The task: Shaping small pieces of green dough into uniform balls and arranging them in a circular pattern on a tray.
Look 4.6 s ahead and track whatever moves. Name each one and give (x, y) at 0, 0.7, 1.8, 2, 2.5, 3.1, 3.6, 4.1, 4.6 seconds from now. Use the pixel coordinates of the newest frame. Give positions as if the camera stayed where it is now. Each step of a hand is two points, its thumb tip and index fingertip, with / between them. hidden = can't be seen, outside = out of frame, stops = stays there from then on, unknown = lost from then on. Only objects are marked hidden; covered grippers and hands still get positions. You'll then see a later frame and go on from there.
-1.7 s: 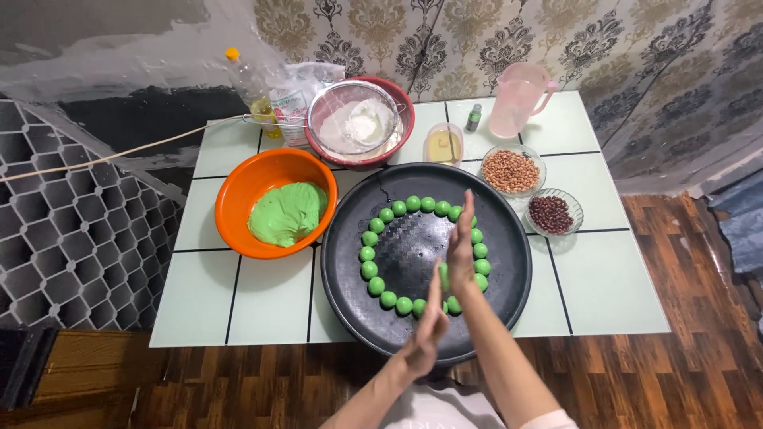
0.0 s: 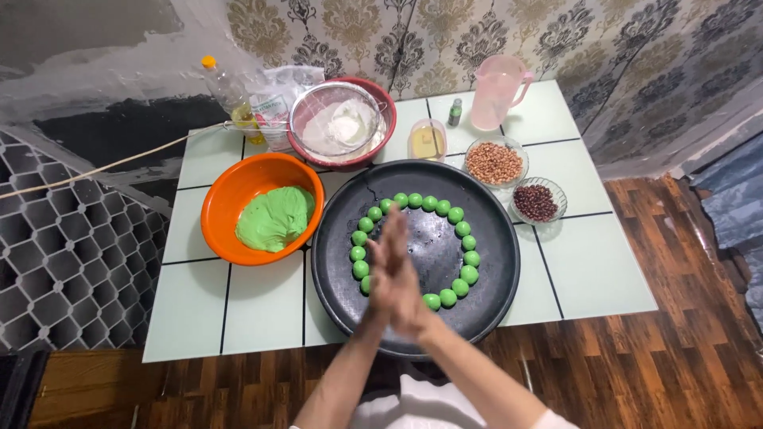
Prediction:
small piece of green dough: hidden (423, 256) (394, 254) (401, 251) (405, 268) (403, 265) (383, 260) (387, 261) (392, 276)
left hand: (393, 256)/(412, 221) (414, 267)/(421, 207) (384, 231)/(403, 248) (389, 243)/(407, 232) (397, 243)/(411, 241) (390, 248)/(414, 247) (375, 249)/(395, 257) (390, 255)/(396, 249) (397, 263)/(373, 226)
right hand: (385, 278)/(399, 217) (443, 228)/(448, 189) (428, 246)/(415, 236) (400, 260)/(412, 234) (407, 273)/(417, 239) (409, 259)/(417, 237) (418, 273)/(414, 250) (414, 276)/(414, 256) (417, 269)/(417, 249)

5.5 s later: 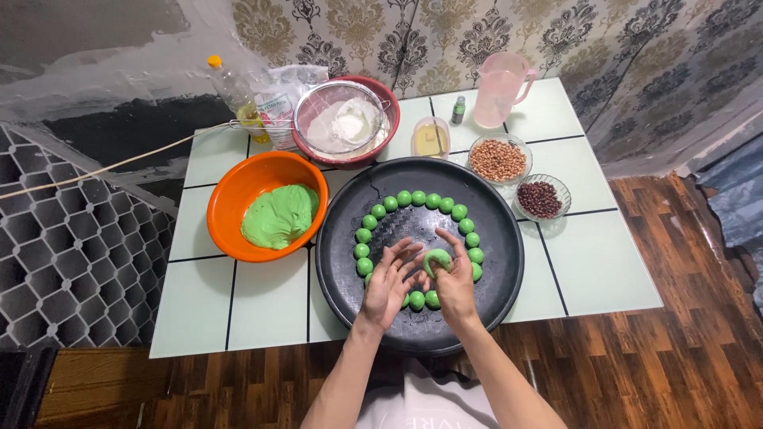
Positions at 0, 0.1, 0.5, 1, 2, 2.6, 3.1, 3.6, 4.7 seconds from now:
small piece of green dough: (436, 260) (439, 255) (431, 265) (409, 261) (405, 260) (414, 278) (418, 277) (423, 275) (392, 265)
left hand: (385, 246)/(409, 237) (391, 248)/(412, 239) (401, 253)/(416, 244) (423, 265)/(423, 251) (399, 252)/(413, 240) (394, 255)/(419, 276) (390, 262)/(397, 210) (415, 282)/(406, 224) (390, 258)/(401, 243)
right hand: (428, 260)/(439, 229) (429, 260)/(444, 226) (436, 255)/(449, 227) (425, 263)/(426, 232) (409, 279)/(411, 245) (427, 230)/(425, 211) (411, 247)/(418, 192) (441, 215)/(453, 169) (432, 215)/(440, 196)

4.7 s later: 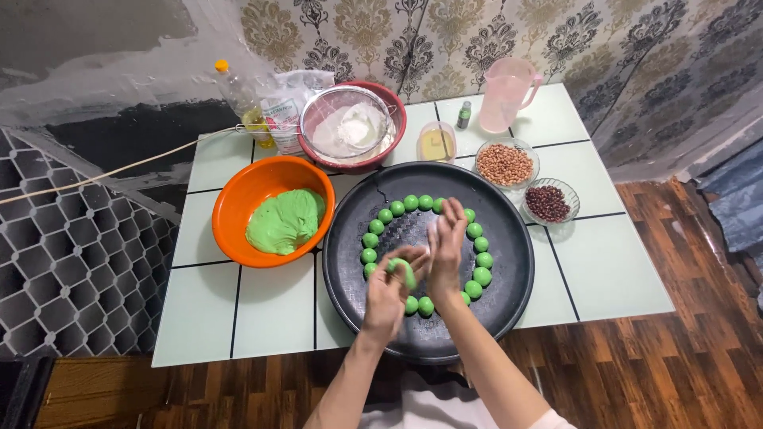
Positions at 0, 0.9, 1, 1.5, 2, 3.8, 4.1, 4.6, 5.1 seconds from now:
small piece of green dough: (403, 271) (401, 267) (388, 264) (383, 272) (380, 282) (413, 287) (406, 276) (398, 264) (417, 260)
left hand: (401, 264)/(411, 249) (399, 267)/(414, 256) (380, 257)/(401, 264) (392, 263)/(391, 248) (365, 263)/(379, 271) (389, 300)/(408, 235) (353, 243)/(365, 192) (398, 259)/(409, 250) (426, 262)/(428, 242)
right hand: (444, 220)/(451, 201) (407, 275)/(430, 245) (399, 282)/(422, 245) (415, 283)/(427, 250) (497, 277)/(434, 247) (428, 240)/(454, 194) (376, 296)/(401, 243) (465, 222)/(462, 205) (445, 238)/(437, 226)

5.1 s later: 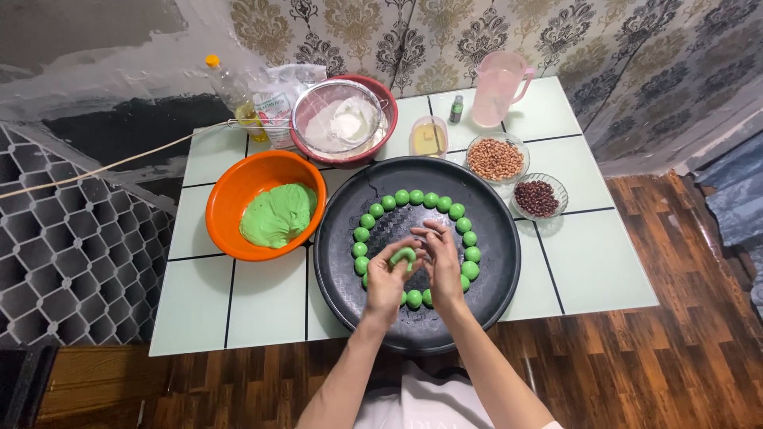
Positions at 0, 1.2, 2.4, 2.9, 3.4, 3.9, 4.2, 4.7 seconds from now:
small piece of green dough: (404, 256) (371, 249) (403, 251) (383, 240) (390, 234) (396, 235) (396, 242) (408, 246)
left hand: (413, 258)/(415, 239) (345, 230)/(375, 259) (368, 218)/(385, 198) (371, 225)/(387, 227) (376, 220)/(389, 214) (394, 229)/(405, 217) (383, 235)/(411, 226) (401, 245)/(419, 230)
right hand: (430, 235)/(424, 223) (415, 235)/(412, 216) (413, 233)/(424, 201) (418, 231)/(424, 213) (410, 241)/(424, 225) (417, 247)/(420, 230) (418, 246)/(412, 225) (404, 252)/(409, 243)

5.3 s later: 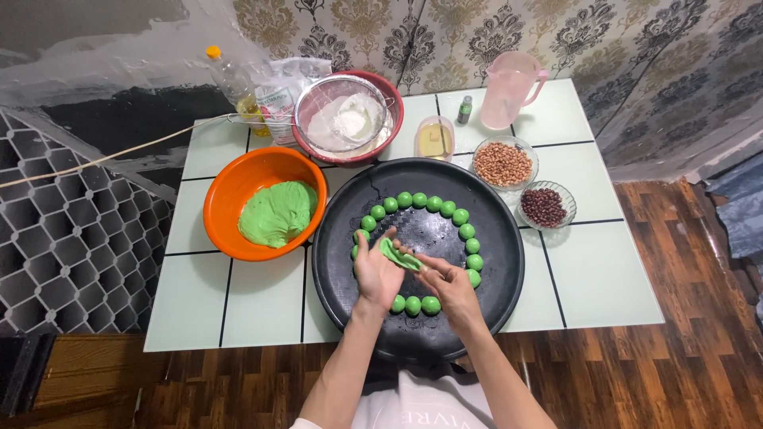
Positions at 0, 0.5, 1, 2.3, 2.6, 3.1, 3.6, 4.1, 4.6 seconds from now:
small piece of green dough: (399, 256) (391, 253) (383, 253) (436, 256) (430, 251) (424, 247) (432, 250) stops
left hand: (360, 233)/(394, 230) (393, 251)/(402, 241) (373, 243)/(393, 238) (440, 294)/(430, 248) (369, 227)/(364, 208) (415, 256)/(417, 255) (410, 258)/(411, 244) (409, 250)/(414, 246) (354, 202)/(390, 184)
right hand: (417, 266)/(416, 252) (451, 257)/(428, 244) (413, 270)/(411, 243) (456, 218)/(456, 194) (406, 289)/(407, 251) (426, 235)/(424, 225) (443, 184)/(434, 166) (416, 151)/(425, 140) (396, 252)/(386, 229)

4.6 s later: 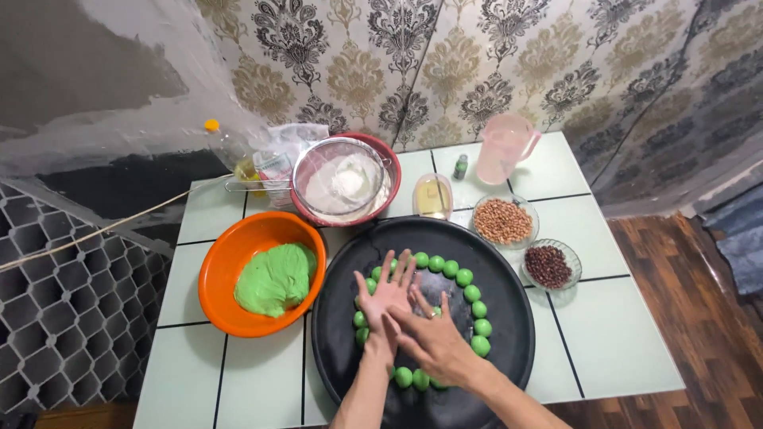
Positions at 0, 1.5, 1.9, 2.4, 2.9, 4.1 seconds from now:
small piece of green dough: (436, 312) (432, 308) (437, 300) (444, 318) (390, 351) (417, 363)
left hand: (356, 271)/(392, 249) (329, 314)/(363, 290) (347, 327)/(373, 310) (358, 318)/(383, 304) (366, 318)/(398, 300) (378, 318)/(415, 291)
right hand: (401, 328)/(390, 302) (433, 325)/(423, 297) (439, 301)/(443, 280) (448, 304)/(447, 292) (383, 354)/(395, 324) (416, 305)/(411, 280)

